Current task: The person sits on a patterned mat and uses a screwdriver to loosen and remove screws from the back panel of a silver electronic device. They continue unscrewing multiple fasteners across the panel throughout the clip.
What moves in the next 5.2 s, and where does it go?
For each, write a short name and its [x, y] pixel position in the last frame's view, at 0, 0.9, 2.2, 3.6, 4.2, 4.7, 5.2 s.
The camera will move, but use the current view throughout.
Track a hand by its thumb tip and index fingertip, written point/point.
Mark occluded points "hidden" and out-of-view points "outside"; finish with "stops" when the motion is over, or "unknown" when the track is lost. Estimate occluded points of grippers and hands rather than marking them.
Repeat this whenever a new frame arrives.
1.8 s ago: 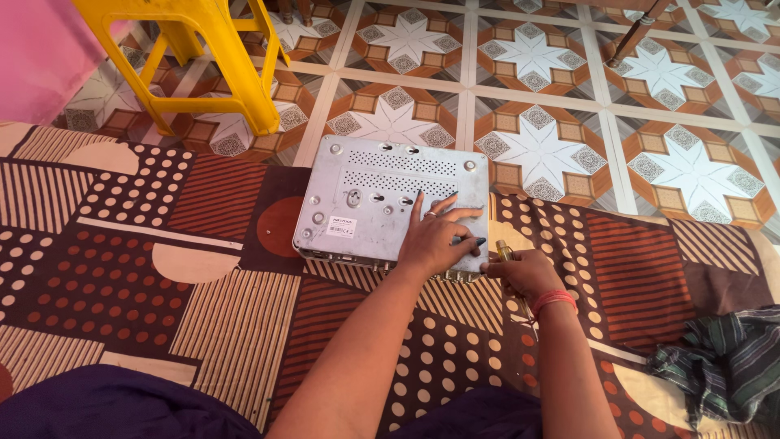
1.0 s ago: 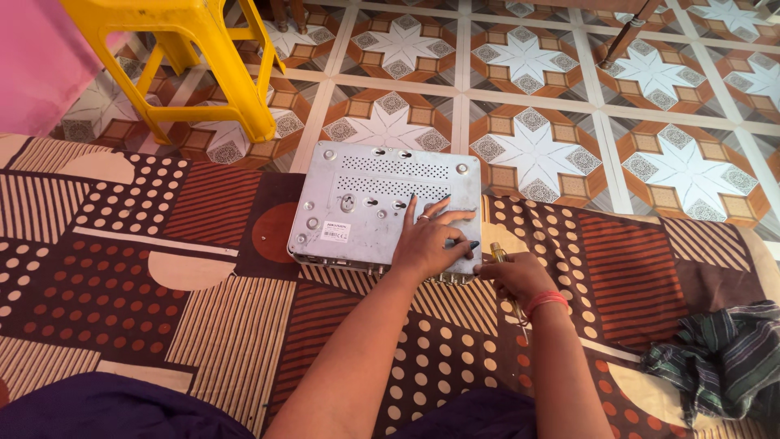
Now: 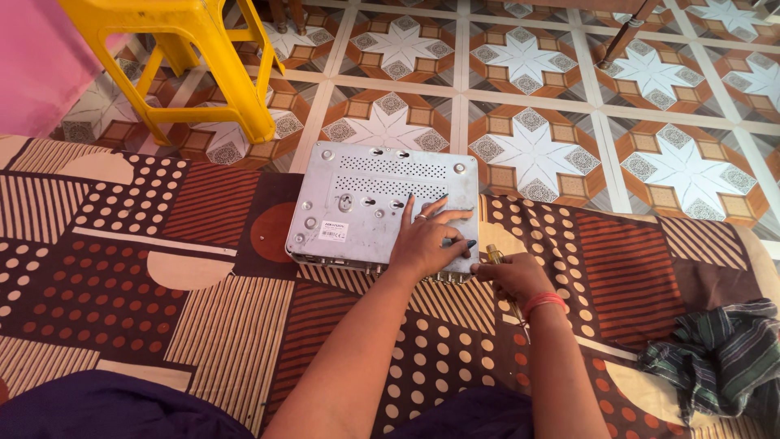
yellow-handled screwdriver: [508, 290] [535, 263] [509, 266] [505, 266] [502, 262] [505, 263] [510, 260]
left hand: [468, 246]/[460, 256] [459, 290]/[472, 254] [462, 315]/[464, 258] [461, 315]/[462, 258] [463, 318]/[462, 257] [471, 279]/[475, 264] [463, 276]/[473, 264]
right hand: [473, 269]/[485, 279] [540, 237]/[538, 251] [517, 255]/[522, 255] [512, 253]/[518, 252] [510, 248]/[517, 251] [513, 245]/[521, 252] [517, 245]/[524, 249]

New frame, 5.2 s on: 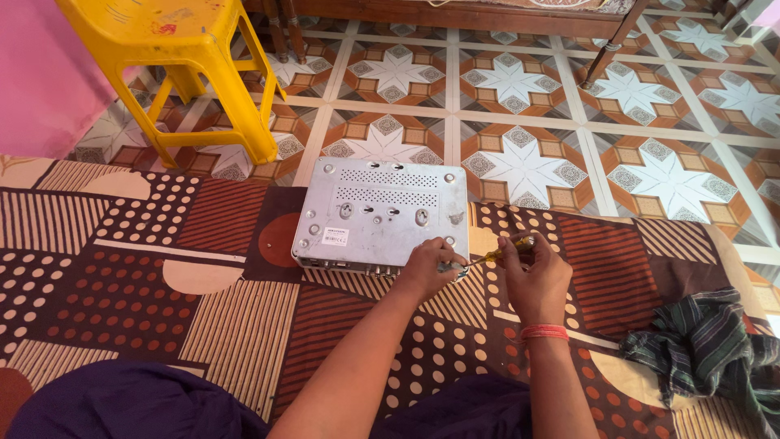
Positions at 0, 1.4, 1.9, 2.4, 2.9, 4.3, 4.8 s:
right hand: [501, 240]/[508, 244] [478, 229]/[500, 240] [497, 228]/[495, 208] [497, 223]/[520, 242] [494, 235]/[495, 215] [492, 234]/[494, 227] [492, 236]/[494, 226]

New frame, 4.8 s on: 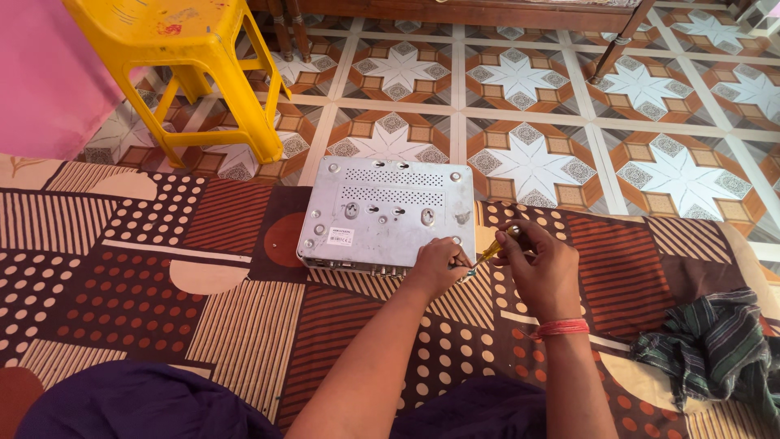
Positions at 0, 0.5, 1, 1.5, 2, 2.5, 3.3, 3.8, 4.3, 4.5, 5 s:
yellow-handled screwdriver: [492, 250] [497, 248] [497, 247] [505, 247] [519, 242] [517, 242] [521, 241] [521, 258] [498, 285] [489, 287] [488, 273]
left hand: [469, 272]/[466, 268] [467, 271]/[467, 266] [466, 270]/[468, 264] [466, 268]/[468, 266] [467, 275]/[470, 266] [465, 282]/[467, 274] [452, 301]/[467, 271] [448, 297]/[469, 265] stops
right hand: [499, 235]/[502, 225] [506, 232]/[512, 224] [504, 231]/[507, 224] [525, 229]/[525, 223] [543, 224]/[542, 222] [538, 225]/[537, 222] [542, 222]/[540, 218] [536, 242]/[538, 241] [506, 273]/[515, 276] [494, 280]/[500, 277] [484, 265]/[490, 261]

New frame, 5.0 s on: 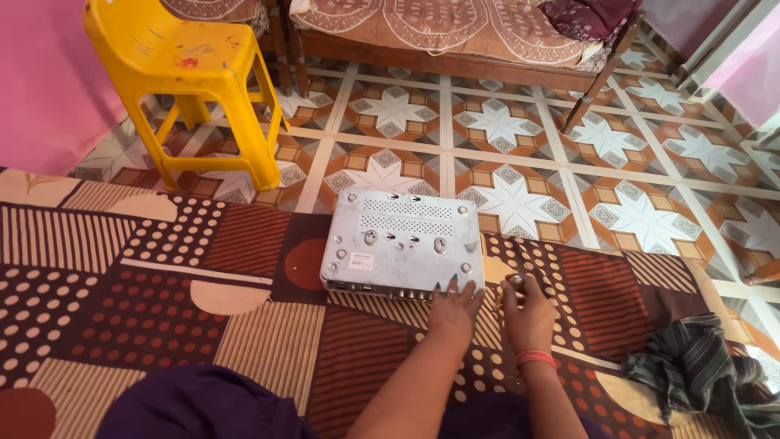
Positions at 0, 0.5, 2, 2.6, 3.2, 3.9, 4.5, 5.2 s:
yellow-handled screwdriver: [508, 290] [537, 284] [522, 279] [522, 277] [521, 279] [521, 278] [515, 278] [517, 271]
left hand: [469, 311]/[480, 287] [466, 311]/[482, 288] [462, 315]/[480, 288] [459, 320]/[479, 287] [470, 301]/[480, 283] [466, 308]/[483, 287] [467, 307]/[483, 285] [482, 293]/[482, 285]
right hand: [505, 283]/[509, 280] [531, 277]/[539, 283] [524, 267]/[526, 278] [525, 266]/[529, 277] [524, 268]/[530, 280] [527, 267]/[530, 274] [519, 267]/[524, 275] [510, 263]/[520, 273]

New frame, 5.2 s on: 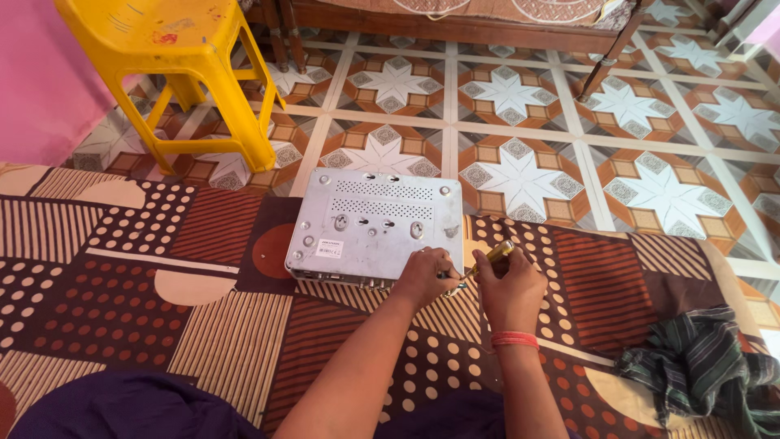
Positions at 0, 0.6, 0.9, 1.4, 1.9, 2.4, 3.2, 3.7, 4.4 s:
right hand: [476, 253]/[489, 264] [465, 249]/[482, 253] [488, 250]/[484, 229] [478, 243]/[485, 231] [497, 240]/[515, 251] [481, 239]/[507, 253] [489, 239]/[491, 228] [500, 244]/[500, 231] [506, 243]/[504, 229]

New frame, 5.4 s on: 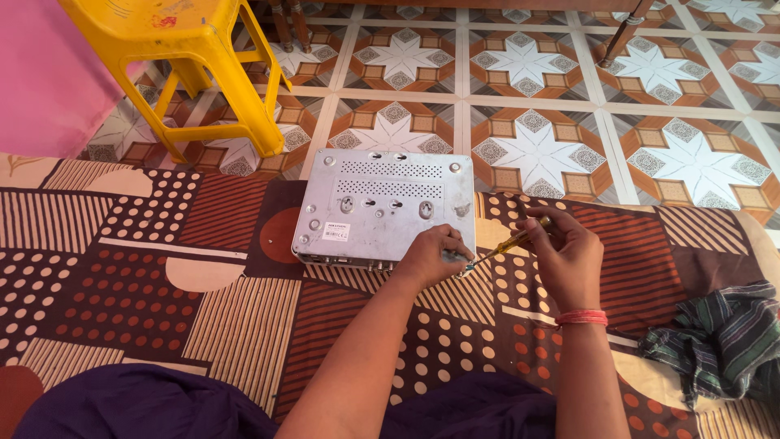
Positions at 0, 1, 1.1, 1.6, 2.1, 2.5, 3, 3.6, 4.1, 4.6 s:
yellow-handled screwdriver: [507, 245] [502, 242] [502, 242] [482, 242] [490, 240] [483, 251] [472, 249] [488, 244] [475, 248] [478, 242]
right hand: [532, 223]/[529, 212] [524, 220]/[521, 212] [520, 219]/[519, 213] [481, 218]/[497, 214] [493, 209]/[502, 211] [487, 259]/[489, 256] [486, 244]/[494, 248] [484, 238]/[492, 246] [489, 241]/[498, 247] [484, 244]/[492, 231]

